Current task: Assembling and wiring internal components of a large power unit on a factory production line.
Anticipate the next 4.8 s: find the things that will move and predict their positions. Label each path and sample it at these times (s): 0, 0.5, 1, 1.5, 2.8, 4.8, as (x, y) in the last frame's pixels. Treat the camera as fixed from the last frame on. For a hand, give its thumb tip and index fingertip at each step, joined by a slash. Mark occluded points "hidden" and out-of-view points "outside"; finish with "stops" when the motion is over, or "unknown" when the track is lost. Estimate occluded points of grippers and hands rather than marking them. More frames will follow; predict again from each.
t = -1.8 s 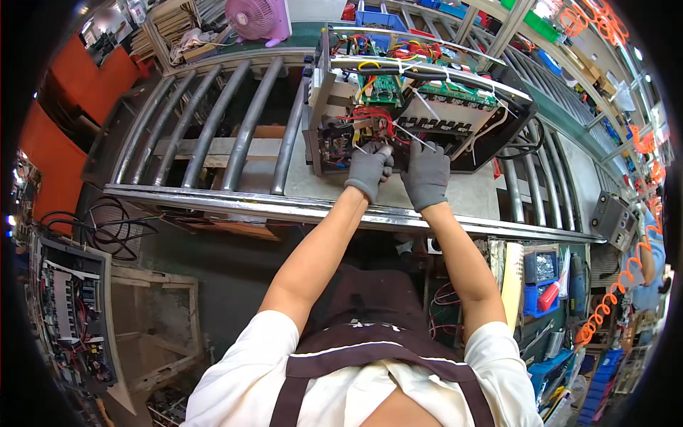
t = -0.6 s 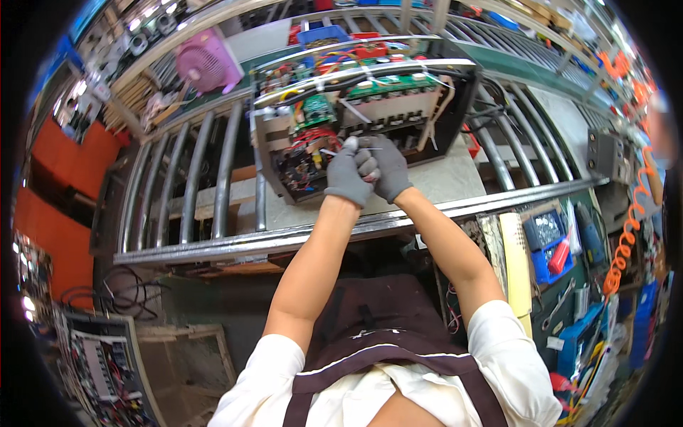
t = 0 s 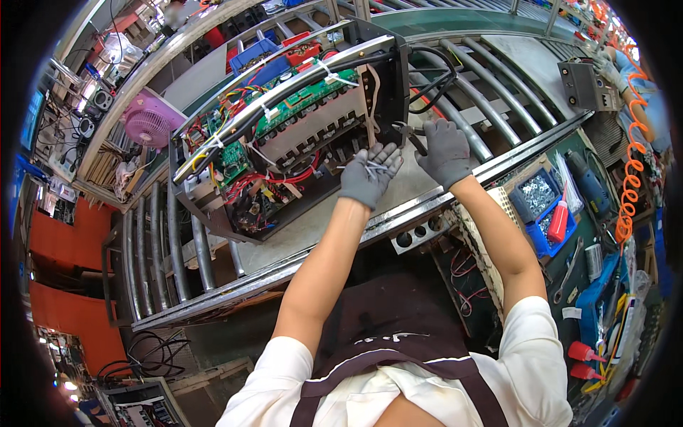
small cutting pliers: (410, 136) (386, 127) (308, 159) (278, 160) (244, 153) hidden
bunch of white zip tie offcuts: (375, 168) (359, 140) (270, 164) (255, 158) (235, 154) (350, 114)
left hand: (360, 149)/(378, 145) (371, 132)/(370, 134) (265, 159)/(285, 166) (267, 152)/(276, 151) (240, 146)/(260, 160) (367, 112)/(371, 121)
right hand: (422, 150)/(429, 130) (397, 143)/(401, 123) (332, 164)/(333, 135) (305, 170)/(303, 140) (286, 206)/(287, 164) (393, 138)/(382, 144)

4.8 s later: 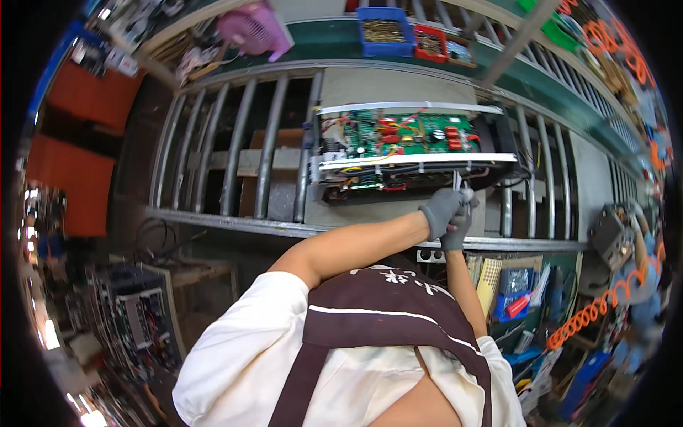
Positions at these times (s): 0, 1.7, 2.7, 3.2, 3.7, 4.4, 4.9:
dark wrench with blue head: hidden hidden (537, 343) (537, 343) (528, 350) (558, 192) (571, 170)
left hand: (469, 190)/(468, 201) (269, 73)/(278, 77) (488, 150)/(490, 133) (485, 152)/(484, 135) (496, 167)/(491, 151) (495, 171)/(490, 153) (494, 172)/(490, 158)
right hand: (467, 200)/(458, 198) (463, 393)/(465, 396) (498, 148)/(502, 139) (483, 336)/(483, 343) (489, 354)/(482, 355) (522, 216)/(527, 200) (523, 218)/(527, 206)

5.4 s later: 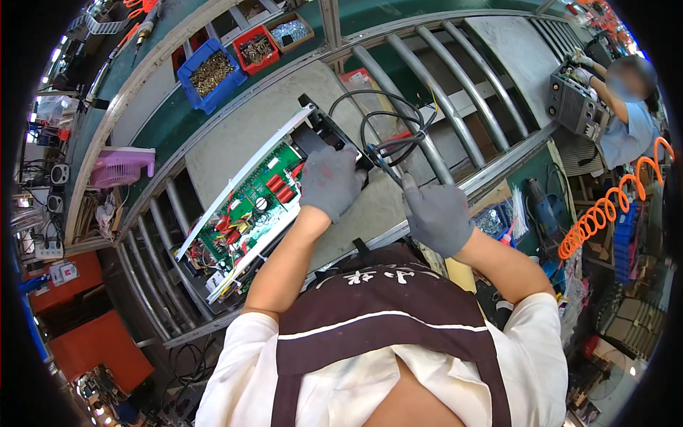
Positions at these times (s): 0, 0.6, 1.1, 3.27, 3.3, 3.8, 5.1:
open-frame power unit: (269, 203) (272, 214) (268, 220) (256, 217) (257, 213) (267, 215) (273, 217)
dark wrench with blue head: (388, 171) (325, 110) (351, 147) hidden hidden (376, 192) (371, 206)
left hand: (359, 173)/(348, 161) (359, 176)/(350, 168) (357, 196)/(347, 186) (367, 220)/(372, 202) (366, 220)/(372, 202) (378, 220)/(352, 206) (385, 216)/(360, 207)
right hand: (415, 204)/(406, 182) (303, 80)/(316, 89) (329, 123)/(328, 126) (378, 286)/(379, 282) (371, 281)/(377, 277) (354, 110)/(360, 138) (385, 148)/(395, 181)

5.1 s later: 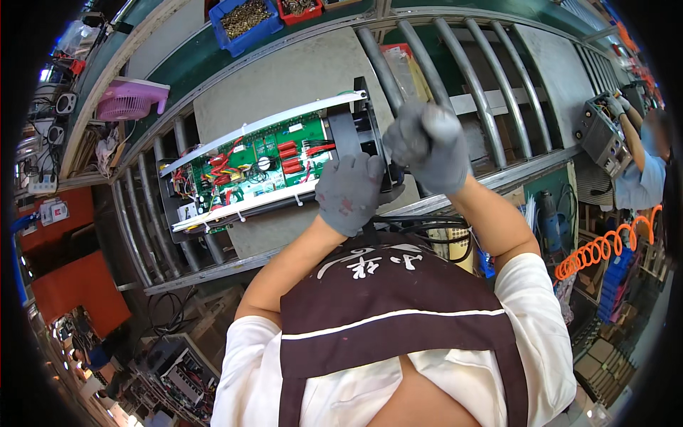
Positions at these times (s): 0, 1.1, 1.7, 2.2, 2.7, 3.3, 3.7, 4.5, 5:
open-frame power unit: (275, 165) (265, 169) (268, 173) (267, 176) (259, 173) (265, 167) (262, 169) (269, 176) (277, 172)
dark wrench with blue head: (395, 165) (382, 140) (394, 180) (406, 194) (387, 162) (380, 141) (360, 136) hidden hidden
coiled black power cable: (432, 235) (432, 235) (423, 227) (466, 264) (456, 183) (411, 120) (384, 74) (409, 132) (409, 132)
left hand: (397, 188)/(374, 172) (386, 189)/(366, 168) (379, 183)/(371, 158) (387, 183)/(375, 161) (389, 181)/(377, 161) (379, 184)/(366, 166) (363, 176)/(343, 165) (343, 165)/(326, 150) (315, 179)/(303, 150)
right hand: (425, 106)/(424, 149) (373, 114)/(375, 114) (398, 181)/(393, 211) (411, 204)/(411, 215) (420, 183)/(427, 187) (393, 127)/(394, 114) (367, 126)/(367, 118) (496, 240)/(495, 238) (506, 218)/(509, 212)

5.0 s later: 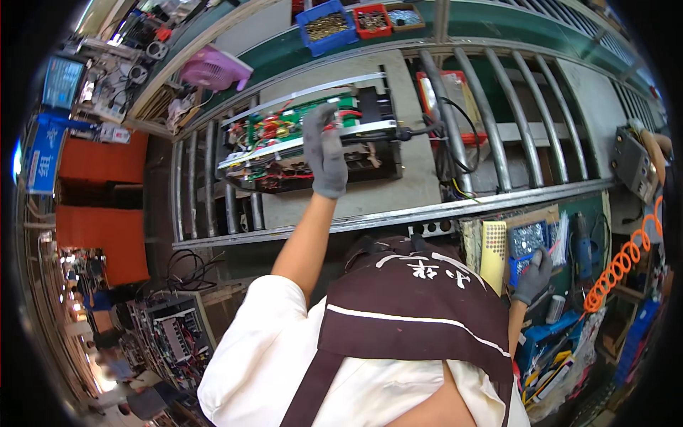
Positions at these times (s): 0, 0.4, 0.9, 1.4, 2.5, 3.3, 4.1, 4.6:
open-frame power unit: (312, 139) (312, 139) (307, 129) (318, 116) (321, 103) (312, 111) (318, 115) (318, 115)
coiled black power cable: (454, 144) (454, 144) hidden hidden (411, 172) (424, 183) stops
white label backing strip: hidden hidden hidden hidden hidden (527, 336) (519, 271) (440, 245)
left hand: (334, 131)/(331, 108) (198, 188)/(203, 182) (231, 165)/(234, 156) (232, 126)/(236, 123) (271, 57)/(263, 58) (255, 48)/(238, 38) (488, 248)/(488, 257) (454, 228)/(451, 230)
right hand: (538, 253)/(543, 249) (410, 145)/(429, 114) (404, 121)/(422, 124) (406, 96)/(424, 99) (341, 188)/(357, 160) (511, 315)/(512, 316) (520, 279)/(521, 272) (457, 240)/(469, 208)

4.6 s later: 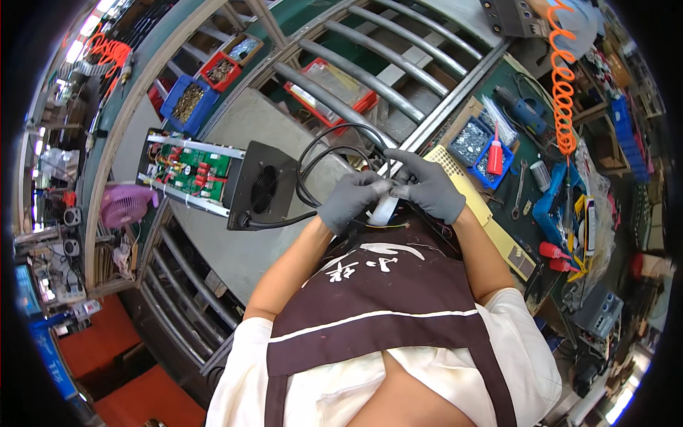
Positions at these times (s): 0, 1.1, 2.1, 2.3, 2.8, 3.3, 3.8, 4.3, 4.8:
white label backing strip: (384, 208) (326, 207) (317, 218) (313, 228) (301, 224) (298, 216) (299, 213) (304, 218) (467, 224)
small label sticker: hidden hidden (283, 185) (264, 184) (253, 181) (241, 176) (238, 174) hidden hidden
left hand: (387, 186)/(387, 189) (315, 190)/(321, 193) (298, 214)/(307, 210) (292, 224)/(302, 219) (284, 224)/(292, 224) (283, 214)/(286, 210) (281, 211)/(283, 209) (284, 221)/(280, 222) (467, 211)/(462, 215)
right hand: (397, 193)/(387, 158) (329, 204)/(323, 194) (286, 180)/(280, 174) (266, 181)/(259, 173) (253, 178)/(258, 167) (242, 171)/(247, 163) (239, 168)/(245, 160) (280, 161)/(288, 163) (505, 216)/(504, 218)

